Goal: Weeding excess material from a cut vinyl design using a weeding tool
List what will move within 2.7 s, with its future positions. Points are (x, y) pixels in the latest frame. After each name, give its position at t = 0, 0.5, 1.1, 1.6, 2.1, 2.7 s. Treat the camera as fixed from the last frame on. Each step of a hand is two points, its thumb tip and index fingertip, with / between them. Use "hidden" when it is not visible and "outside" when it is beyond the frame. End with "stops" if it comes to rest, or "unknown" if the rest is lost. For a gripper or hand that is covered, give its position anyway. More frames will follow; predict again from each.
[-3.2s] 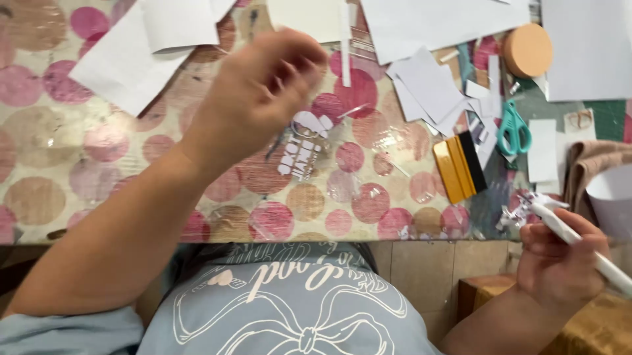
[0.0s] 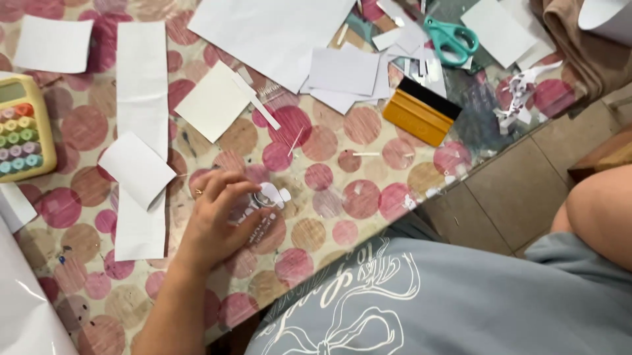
white weeding tool: hidden hidden outside (373, 18) outside outside
white lettered decal on clear film: (262, 210) (252, 213) (241, 224) (257, 213) stops
left hand: (264, 212)/(259, 189) (260, 213)/(254, 190) (235, 199)/(235, 185) (235, 196)/(229, 179) (225, 183)/(219, 169) (214, 173)/(216, 162)

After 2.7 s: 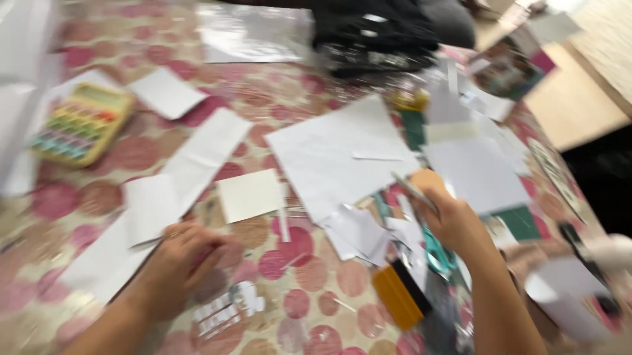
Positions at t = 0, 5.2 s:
left hand: (222, 253)/(230, 245) (260, 268)/(259, 256)

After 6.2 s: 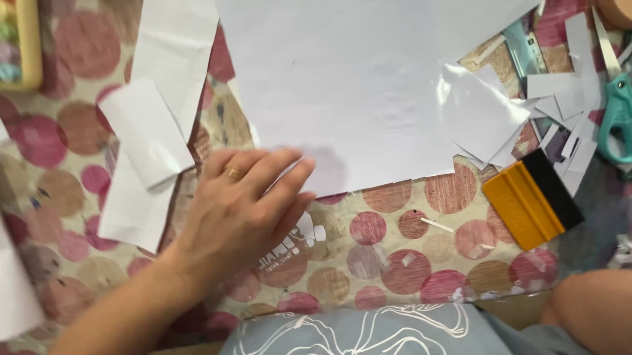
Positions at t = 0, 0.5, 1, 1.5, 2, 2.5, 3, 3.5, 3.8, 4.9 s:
white weeding tool: hidden (494, 154) (486, 133) (481, 132) (487, 128) (502, 143) (407, 273) (363, 289) (363, 291) (355, 301)
large glossy white vinyl sheet: (334, 74) (333, 78) (326, 70) (326, 70) (326, 70) (328, 78) (334, 118) stops
left hand: (313, 190)/(309, 163) (359, 158)/(367, 124) (353, 154)/(363, 124) (352, 149)/(360, 123) (350, 148)/(360, 123) (313, 158)/(331, 131) (244, 248)/(258, 241) (248, 255)/(239, 269) (249, 256)/(239, 272) (252, 262)/(242, 277)
right hand: (614, 230)/outside (407, 130)/(416, 114) (409, 113)/(425, 115) (407, 114)/(421, 115) (411, 117)/(426, 115) (445, 146)/(470, 130) (357, 270)/(364, 257) (320, 273)/(330, 267) (321, 273)/(329, 268) (316, 280)/(321, 278)

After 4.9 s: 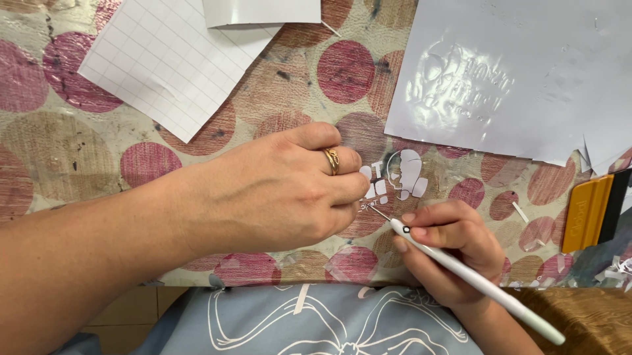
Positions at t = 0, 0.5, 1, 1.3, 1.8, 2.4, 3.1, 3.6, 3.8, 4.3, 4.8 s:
white weeding tool: (471, 276) (472, 275) (462, 282) (473, 275) (480, 269) (490, 257) (477, 270) (460, 288) (470, 281) (464, 283) (466, 287)
left hand: (350, 199)/(322, 214) (348, 195)/(322, 211) (358, 196)/(351, 199) (331, 210)/(342, 207) (331, 216)/(333, 208) (351, 203)/(341, 202) (339, 206)/(331, 204) (336, 215)/(348, 210) (313, 207)/(363, 204) (337, 213)/(349, 201) (332, 224)/(360, 204)
right hand: (398, 239)/(418, 240) (399, 237)/(419, 238) (394, 239)/(413, 245) (397, 237)/(423, 235) (403, 236)/(431, 230) (412, 227)/(433, 223) (400, 235)/(424, 230) (393, 241)/(412, 241) (399, 241)/(423, 236) (395, 240)/(416, 241) (397, 242)/(418, 243)

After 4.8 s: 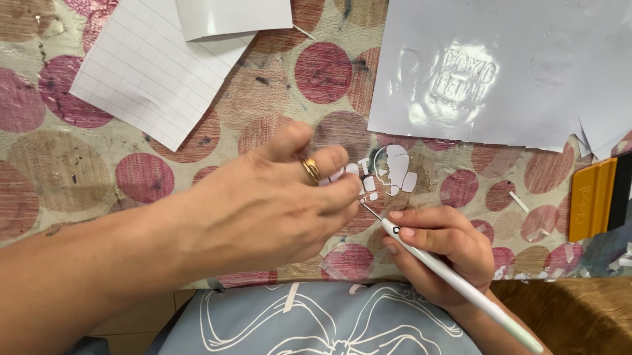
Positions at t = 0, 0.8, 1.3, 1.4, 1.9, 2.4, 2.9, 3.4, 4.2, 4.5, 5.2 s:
white weeding tool: (456, 283) (474, 251) (475, 250) (475, 250) (478, 254) (472, 256) (468, 263) (456, 245) outside outside outside
white lettered decal on clear film: (366, 176) (367, 177) (368, 176) (368, 177) (367, 177) (367, 177) (368, 177) (362, 178) (362, 202) (379, 217) (385, 216)
left hand: (319, 225)/(347, 204) (331, 210)/(327, 201) (307, 216)/(337, 203) (323, 214)/(349, 200) (327, 229)/(341, 204) (328, 228)/(336, 205) (323, 229)/(334, 206) (289, 248)/(322, 220) (347, 199)/(350, 179) (379, 211)/(376, 197) (468, 119)/(490, 94)
right hand: (388, 241)/(406, 240) (402, 231)/(421, 219) (398, 228)/(421, 220) (399, 228)/(421, 219) (401, 231)/(425, 221) (399, 230)/(421, 222) (436, 229)/(439, 204) (427, 213)/(436, 194) (627, 209)/(617, 169) outside (597, 88)/(605, 94)

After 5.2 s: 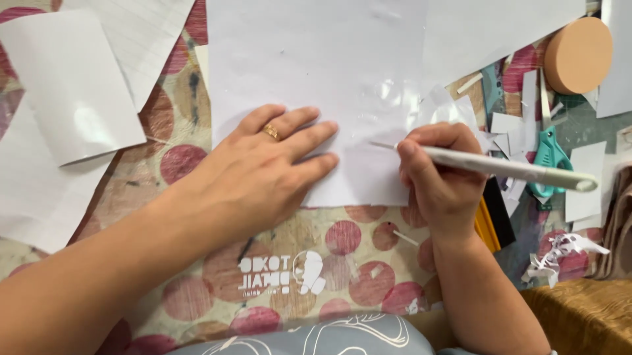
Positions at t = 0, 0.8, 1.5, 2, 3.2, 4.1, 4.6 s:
white weeding tool: (489, 165) (467, 166) (468, 168) (472, 168) (361, 275) (350, 279) (349, 288)
left hand: (318, 182)/(339, 155) (310, 185)/(339, 166) (310, 186)/(339, 167) (310, 186)/(340, 165) (224, 332)/(229, 324) stops
right hand: (407, 142)/(416, 146) (390, 153)/(402, 159) (394, 153)/(407, 157) (393, 152)/(406, 158) (307, 287)/(320, 284) (295, 289)/(308, 280) (293, 295)/(310, 285)

